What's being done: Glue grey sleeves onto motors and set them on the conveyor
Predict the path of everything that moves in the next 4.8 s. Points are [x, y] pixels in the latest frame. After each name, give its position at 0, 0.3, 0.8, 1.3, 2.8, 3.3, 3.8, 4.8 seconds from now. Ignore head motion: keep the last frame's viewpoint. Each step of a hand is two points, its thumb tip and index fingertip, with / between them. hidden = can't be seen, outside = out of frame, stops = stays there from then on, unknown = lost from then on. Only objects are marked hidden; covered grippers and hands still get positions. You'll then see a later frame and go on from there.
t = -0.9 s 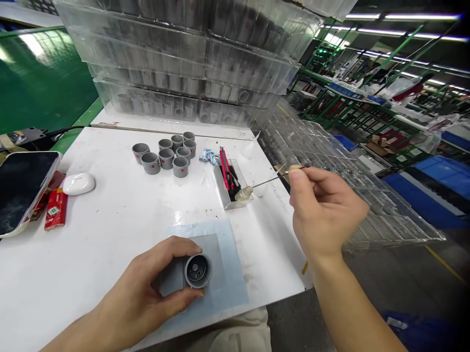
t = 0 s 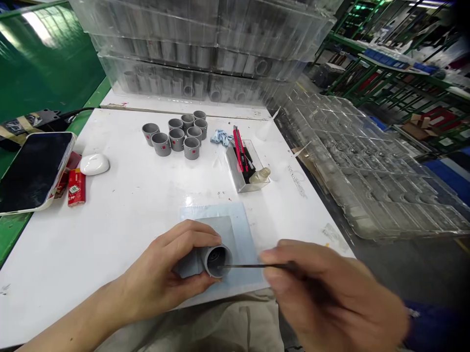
grey sleeve with motor fitted: [213, 260] [215, 262] [218, 264] [217, 263] [139, 269] outside hidden hidden
thin metal applicator rod: [257, 266] [237, 256] [244, 253] hidden [272, 163] stops
grey sleeve with red mark: [162, 144] [162, 144] [162, 144] [162, 144] [162, 144] [162, 144] [162, 144] [182, 241]
white squeeze glue bottle: [281, 170] [281, 170] [281, 170] [281, 170] [281, 170] [281, 170] [281, 170] [308, 175]
left hand: [213, 272]/[223, 247] [214, 274]/[229, 248] [213, 273]/[233, 246] [213, 272]/[231, 245] [145, 268]/[169, 251] outside [137, 176]/[135, 178] [192, 251]/[183, 223]
right hand: [267, 260]/[270, 266] [241, 254]/[239, 256] [245, 250]/[243, 250] unknown

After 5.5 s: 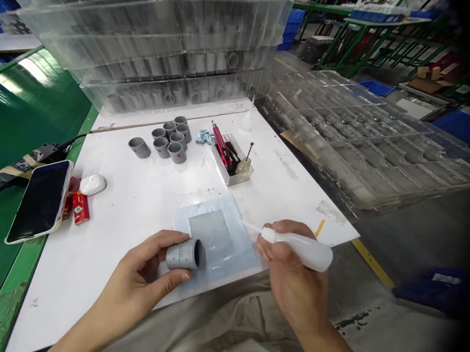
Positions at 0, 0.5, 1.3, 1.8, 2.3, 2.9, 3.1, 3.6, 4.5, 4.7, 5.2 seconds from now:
white squeeze glue bottle: [297, 247] [262, 258] [260, 250] [261, 249] [258, 247] [257, 250] [257, 253] [268, 251] [254, 243] [252, 244] [250, 249]
left hand: [186, 267]/[184, 241] [187, 270]/[191, 242] [185, 273]/[192, 244] [185, 272]/[189, 245] [186, 272]/[190, 245] [186, 273]/[190, 245] [185, 272]/[189, 244] [181, 272]/[180, 260] [183, 274]/[190, 248] stops
right hand: [272, 240]/[270, 230] [271, 256]/[240, 248] [270, 246]/[240, 245] [269, 244]/[240, 245] [265, 238]/[238, 240] [264, 242]/[237, 248] [267, 249]/[238, 251] [287, 245]/[248, 246] [263, 234]/[235, 239] [261, 233]/[235, 240] [257, 239]/[233, 246]

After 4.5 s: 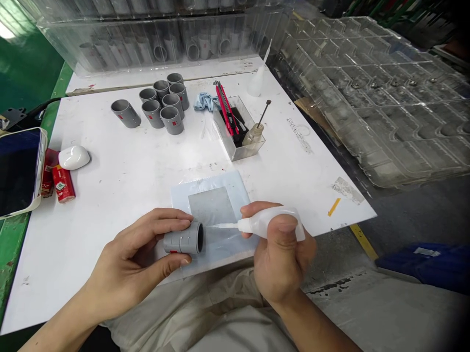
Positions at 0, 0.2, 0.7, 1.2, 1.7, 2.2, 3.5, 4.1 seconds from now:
white squeeze glue bottle: [272, 224] [270, 225] [269, 230] [283, 224] [279, 221] [273, 217] [283, 219] [273, 224]
left hand: [184, 253]/[190, 227] [185, 253]/[191, 226] [184, 254]/[190, 227] [181, 245]/[186, 216] [182, 250]/[190, 220] [181, 252]/[190, 229] [179, 249]/[178, 241] [181, 248]/[178, 253]
right hand: [281, 213]/[245, 218] [279, 212]/[243, 219] [273, 219]/[242, 225] [303, 211]/[254, 220] [295, 208]/[253, 215] [288, 201]/[246, 211] [305, 201]/[256, 215] [281, 205]/[247, 223]

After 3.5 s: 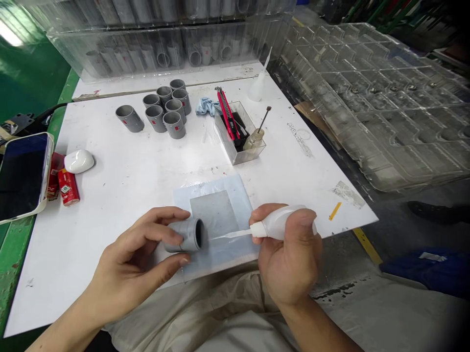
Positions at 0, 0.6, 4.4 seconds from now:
white squeeze glue bottle: [283, 224] [273, 228] hidden
left hand: [181, 253]/[180, 245] [182, 251]/[180, 257] unknown
right hand: [304, 206]/[257, 220] [282, 210]/[248, 227] unknown

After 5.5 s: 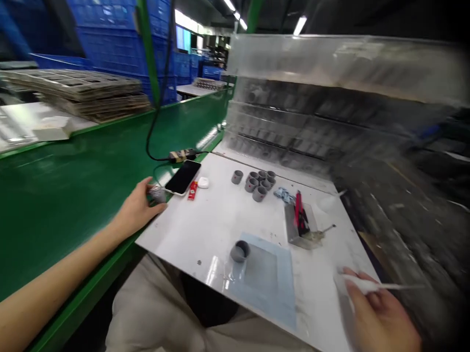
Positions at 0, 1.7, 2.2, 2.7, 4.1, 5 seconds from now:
grey sleeve with motor fitted: [157, 195] hidden [173, 201] stops
grey sleeve with red mark: [239, 252] hidden [240, 250] [243, 250] [242, 261] [240, 266]
white squeeze glue bottle: [355, 285] [344, 249] stops
small grey and chrome motor: hidden hidden hidden [312, 286] [287, 274] [280, 274]
right hand: [349, 279]/[352, 273] outside unknown

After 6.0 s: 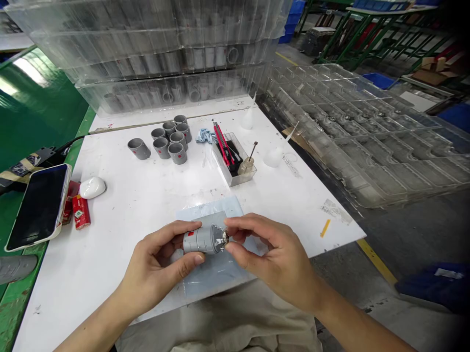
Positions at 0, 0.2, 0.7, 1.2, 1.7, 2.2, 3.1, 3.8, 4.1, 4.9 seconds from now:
thin metal applicator rod: [252, 153] [252, 153] [252, 153] [252, 153] [259, 149] [250, 165] [225, 214] [270, 143] [266, 224] [220, 235]
grey sleeve with red mark: [198, 241] [197, 240] [195, 232] [190, 237] [202, 234] [202, 233] [199, 232] [207, 250] stops
small grey and chrome motor: [220, 239] [218, 239] [216, 229] [201, 236] [201, 237] [200, 236] [200, 235] hidden hidden hidden
left hand: [205, 250]/[200, 227] [203, 249]/[200, 226] [198, 242]/[187, 216] [196, 240]/[184, 206] [200, 243]/[194, 219] [200, 244]/[196, 219] [200, 242]/[195, 216] [201, 255]/[211, 236] [203, 255]/[210, 236] [205, 257]/[214, 238]
right hand: [228, 244]/[223, 230] [226, 244]/[218, 232] [228, 254]/[221, 226] [224, 247]/[210, 226] [252, 149]/[253, 156] unknown

